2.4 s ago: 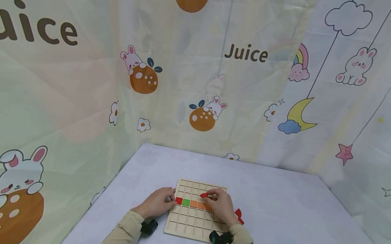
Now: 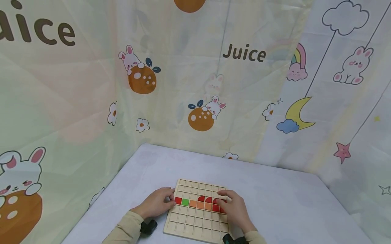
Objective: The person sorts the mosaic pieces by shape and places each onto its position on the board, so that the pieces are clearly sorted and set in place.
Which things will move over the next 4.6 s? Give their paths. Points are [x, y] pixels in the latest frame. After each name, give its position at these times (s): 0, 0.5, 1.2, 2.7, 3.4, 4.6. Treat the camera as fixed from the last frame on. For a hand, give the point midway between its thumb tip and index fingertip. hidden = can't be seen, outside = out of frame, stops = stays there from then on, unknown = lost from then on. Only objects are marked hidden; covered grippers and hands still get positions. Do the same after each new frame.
red quarter-circle mosaic piece: [237, 212] [237, 212] [237, 212] [238, 210] [238, 207] [229, 201]
right hand: [219, 197] [237, 198] [242, 209] [240, 212] [243, 212] [233, 203]

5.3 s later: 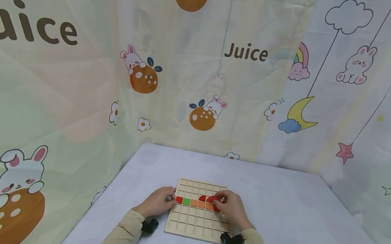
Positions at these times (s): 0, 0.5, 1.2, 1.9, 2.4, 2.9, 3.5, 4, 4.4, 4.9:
red quarter-circle mosaic piece: [214, 198] [207, 197] [200, 198] [198, 196] stops
right hand: [216, 200] [208, 200] [203, 201] [200, 198] [199, 198] [197, 198] [202, 196] [213, 198] [223, 199] [233, 203]

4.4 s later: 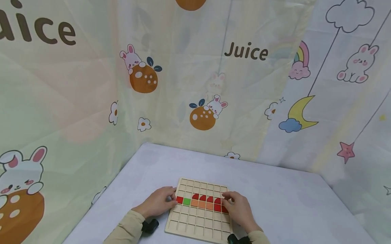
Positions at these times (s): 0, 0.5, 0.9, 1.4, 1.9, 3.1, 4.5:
red quarter-circle mosaic piece: [241, 220] [241, 220] [241, 220] [241, 220] [241, 220] [238, 215] [226, 203]
right hand: [223, 199] [234, 203] [241, 205] [246, 212] [247, 218] [241, 218] [229, 204]

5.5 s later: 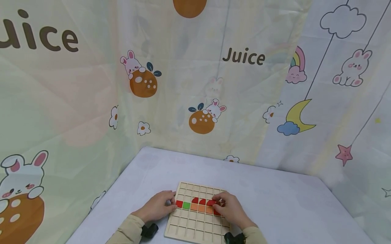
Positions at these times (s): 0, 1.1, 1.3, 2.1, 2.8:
red quarter-circle mosaic piece: [211, 203] [199, 200] [197, 200] [192, 198] [188, 199]
right hand: [213, 205] [200, 202] [199, 201] [192, 198] [189, 200]

